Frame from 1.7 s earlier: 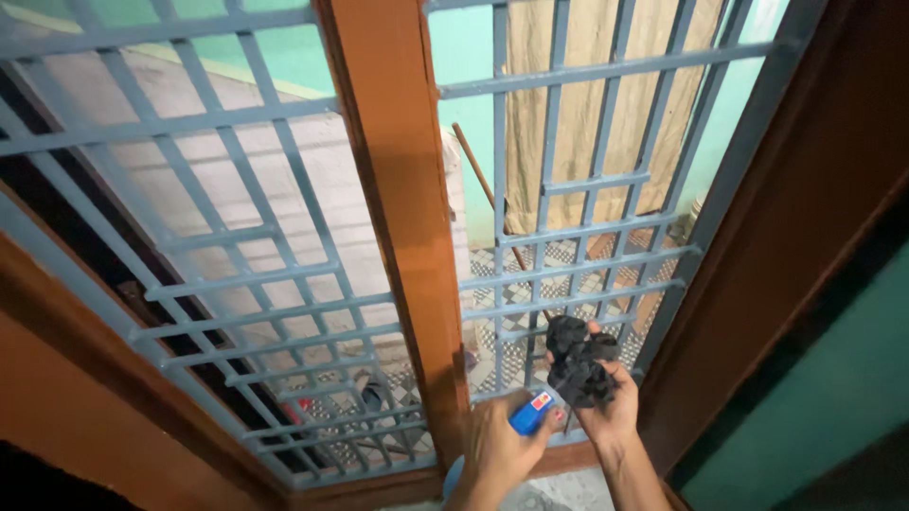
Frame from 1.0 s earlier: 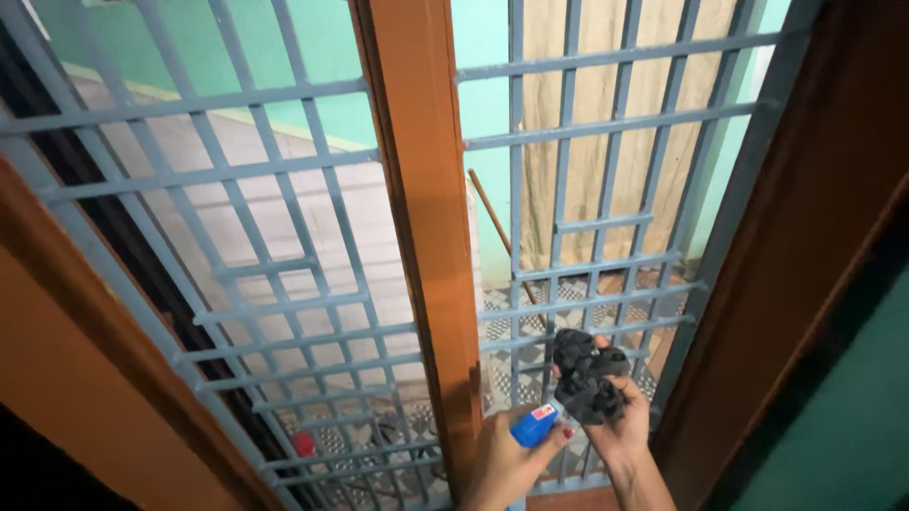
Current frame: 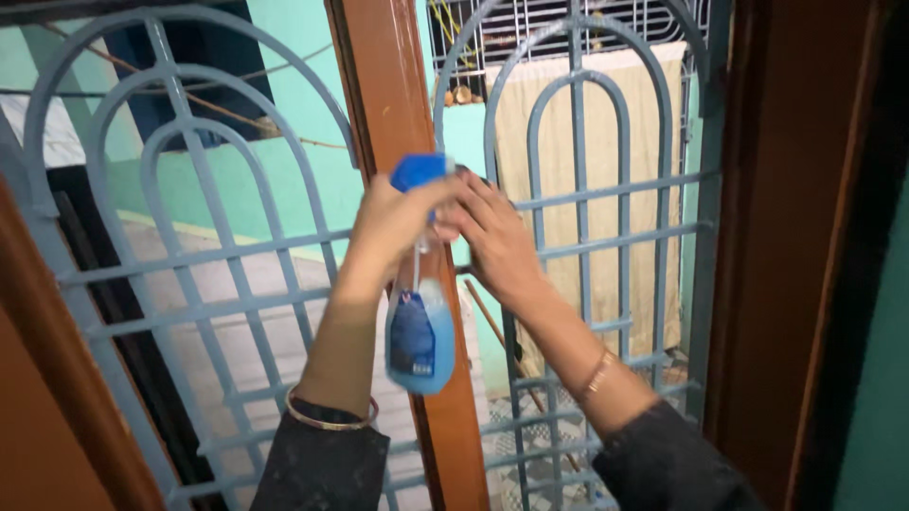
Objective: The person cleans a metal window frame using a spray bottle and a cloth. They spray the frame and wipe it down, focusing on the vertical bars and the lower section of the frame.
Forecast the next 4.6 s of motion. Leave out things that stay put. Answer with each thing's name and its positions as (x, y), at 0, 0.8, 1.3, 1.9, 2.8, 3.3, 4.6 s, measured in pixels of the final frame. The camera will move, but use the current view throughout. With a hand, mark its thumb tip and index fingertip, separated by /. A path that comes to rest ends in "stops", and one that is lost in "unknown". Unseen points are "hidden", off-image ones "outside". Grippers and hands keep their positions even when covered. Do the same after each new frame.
blue spray bottle: (420, 305) (396, 306) (404, 305) (393, 302) (408, 290) stops
dark grey cloth: (472, 182) (558, 193) (501, 201) (503, 190) (641, 158) (540, 182) (559, 121)
left hand: (457, 175)/(461, 185) (444, 197)/(440, 205) (449, 193)/(448, 200) (437, 185)/(443, 190) (448, 181)/(453, 183) stops
right hand: (466, 227)/(445, 201) (564, 203)/(554, 171) (503, 221)/(476, 192) (512, 224)/(483, 190) (662, 188)/(650, 149) (549, 204)/(532, 180) (571, 142)/(550, 124)

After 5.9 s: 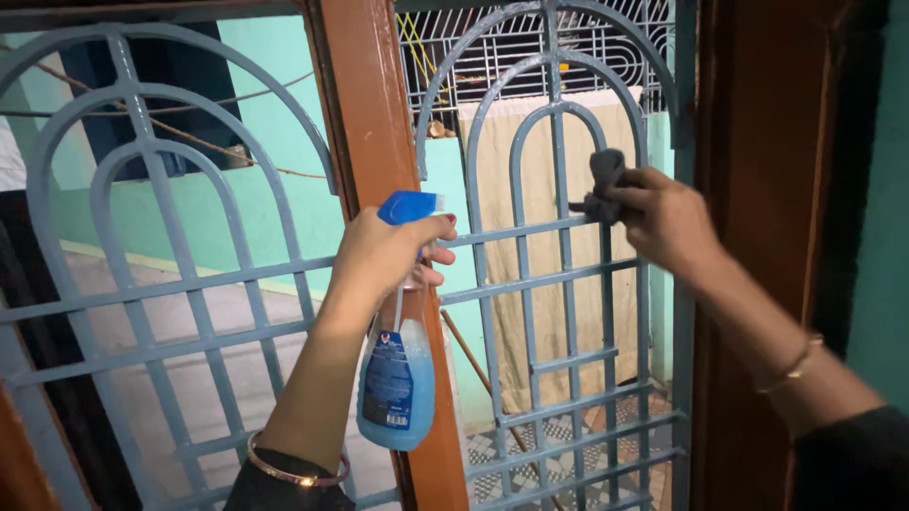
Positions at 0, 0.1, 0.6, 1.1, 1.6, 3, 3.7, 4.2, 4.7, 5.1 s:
blue spray bottle: (398, 345) (397, 347) (395, 344) (398, 340) (406, 349) (404, 362) (405, 353) (386, 373) (371, 354) (363, 365)
dark grey cloth: (605, 187) (609, 169) (632, 137) (604, 76) (574, 88) outside outside (424, 133) (435, 206) (445, 231)
left hand: (445, 222)/(446, 232) (448, 221)/(448, 229) (446, 220)/(448, 224) (447, 219)/(449, 225) (456, 220)/(453, 216) (454, 227)/(457, 235) (450, 227)/(454, 235) (399, 257)/(384, 235) (405, 251)/(398, 238) (393, 245)/(399, 253)
right hand: (634, 213)/(608, 186) (648, 184)/(617, 163) (647, 170)/(627, 145) (622, 103)/(605, 81) (566, 126)/(576, 51) (404, 3)/outside (402, 3)/outside (424, 147)/(423, 114) (439, 223)/(431, 195) (448, 252)/(446, 226)

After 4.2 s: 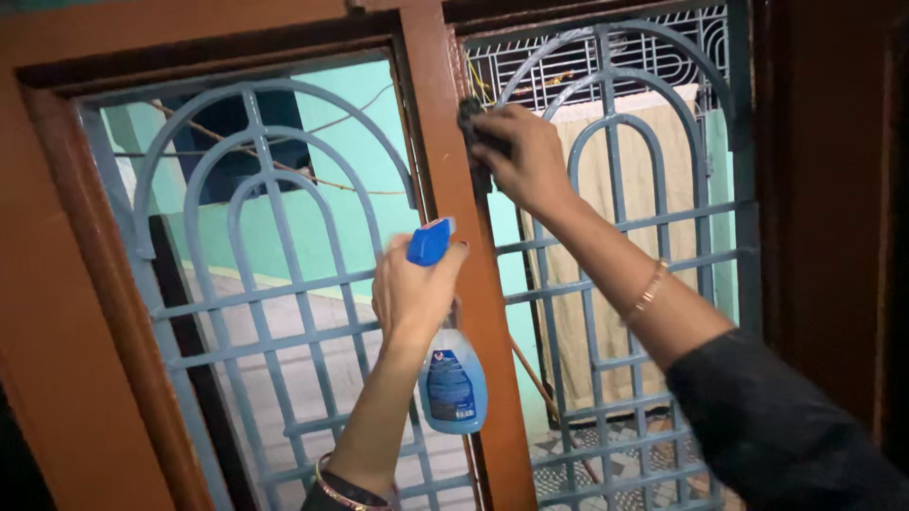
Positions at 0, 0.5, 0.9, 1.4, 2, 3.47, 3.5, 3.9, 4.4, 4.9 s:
blue spray bottle: (450, 355) (438, 338) (431, 347) (439, 349) (442, 351) (436, 352) (437, 351) stops
dark grey cloth: (479, 139) (490, 205) (500, 227) (504, 196) (504, 197) (510, 306) (512, 304) (505, 256) (508, 224) (509, 297)
left hand: (459, 252)/(444, 233) (466, 246)/(457, 235) (455, 241)/(458, 248) (457, 239)/(460, 250) (458, 242)/(465, 250) (453, 245)/(458, 254) (453, 244)/(458, 253) (450, 242)/(456, 246) (456, 237)/(461, 236) (450, 243)/(452, 246)
right hand: (478, 152)/(477, 122) (494, 220)/(487, 195) (502, 246)/(501, 223) (505, 212)/(503, 187) (510, 210)/(505, 186) (534, 328)/(508, 283) (535, 329)/(509, 285) (515, 278)/(505, 244) (527, 248)/(511, 193) (527, 310)/(507, 275)

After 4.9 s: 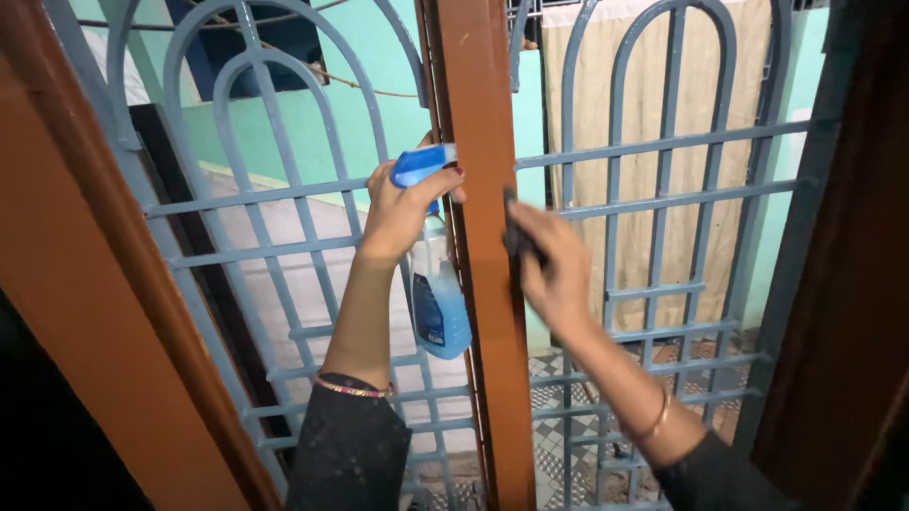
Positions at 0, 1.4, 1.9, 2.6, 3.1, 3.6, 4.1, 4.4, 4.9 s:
blue spray bottle: (438, 277) outside outside (502, 504) outside outside outside outside outside
dark grey cloth: (517, 233) (545, 393) (550, 403) (555, 421) (555, 460) outside outside outside outside
left hand: (456, 169)/(460, 171) (512, 495)/(508, 499) (517, 478)/(506, 467) (518, 483)/(512, 470) (525, 496)/(512, 479) outside outside outside outside
right hand: (535, 249)/(517, 209) (564, 431)/(549, 389) (565, 436)/(548, 397) (568, 454)/(561, 416) (560, 481)/(556, 447) outside outside outside outside

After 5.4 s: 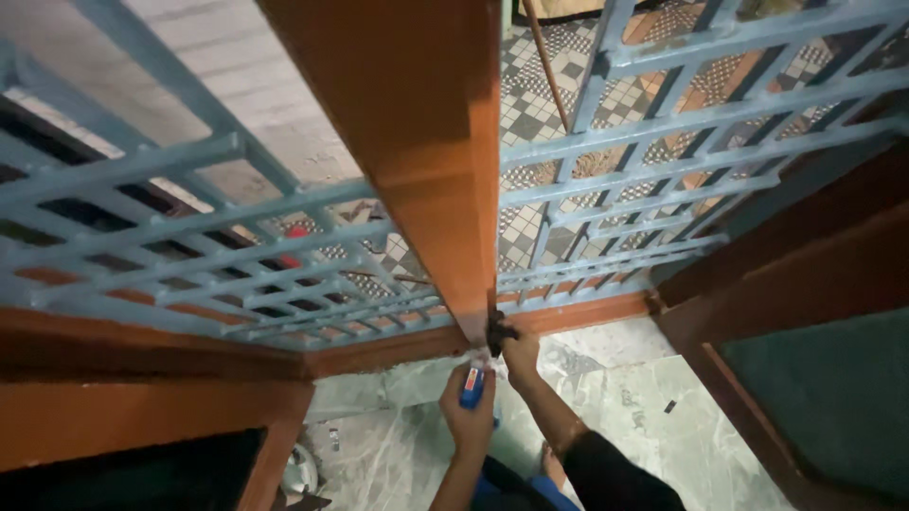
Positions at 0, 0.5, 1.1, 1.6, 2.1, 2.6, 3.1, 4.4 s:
blue spray bottle: (473, 389) (470, 392) (483, 394) (516, 378) (560, 356) (500, 364) (470, 370) (454, 369)
dark grey cloth: (498, 332) (486, 324) (514, 323) (596, 312) (607, 316) (572, 300) (603, 298) (498, 326)
left hand: (490, 372)/(479, 368) (489, 374)/(479, 376) (502, 375)/(490, 374) (542, 362)/(525, 368) (588, 343)/(573, 340) (517, 350)/(511, 340) (487, 353)/(483, 349) (472, 357)/(463, 351)
right hand: (499, 335)/(492, 326) (489, 338)/(483, 320) (511, 342)/(507, 323) (594, 329)/(592, 311) (611, 335)/(609, 315) (565, 317)/(572, 293) (597, 319)/(603, 294) (507, 337)/(500, 324)

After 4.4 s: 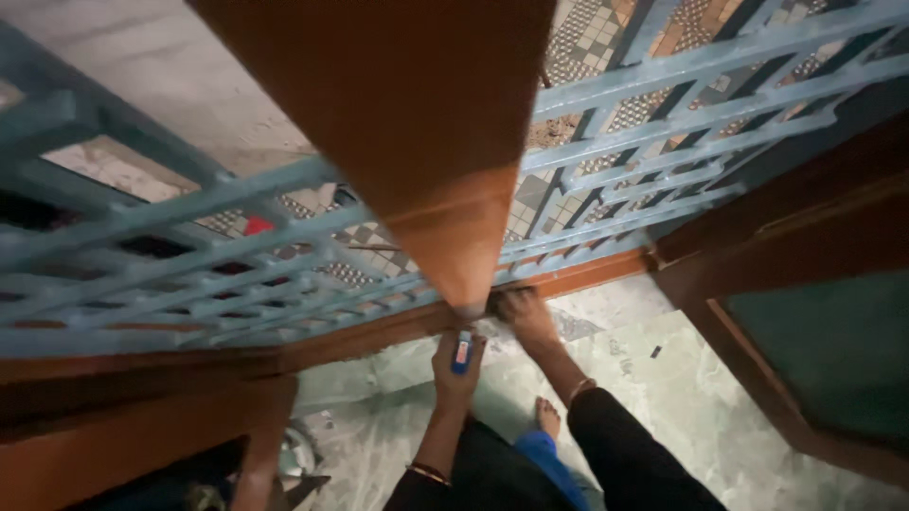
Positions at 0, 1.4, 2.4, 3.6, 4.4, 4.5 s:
blue spray bottle: (463, 353) (473, 360) (474, 359) (517, 349) stops
dark grey cloth: (503, 302) (494, 297) (606, 263) (635, 245) (619, 266) (605, 272)
left hand: (480, 339)/(471, 334) (493, 345)/(483, 336) (494, 340)/(482, 332) (538, 333)/(529, 323) stops
right hand: (513, 313)/(505, 300) (503, 302)/(495, 289) (614, 280)/(609, 259) (634, 246)/(639, 220) (602, 287)/(609, 263) (603, 286)/(609, 261)

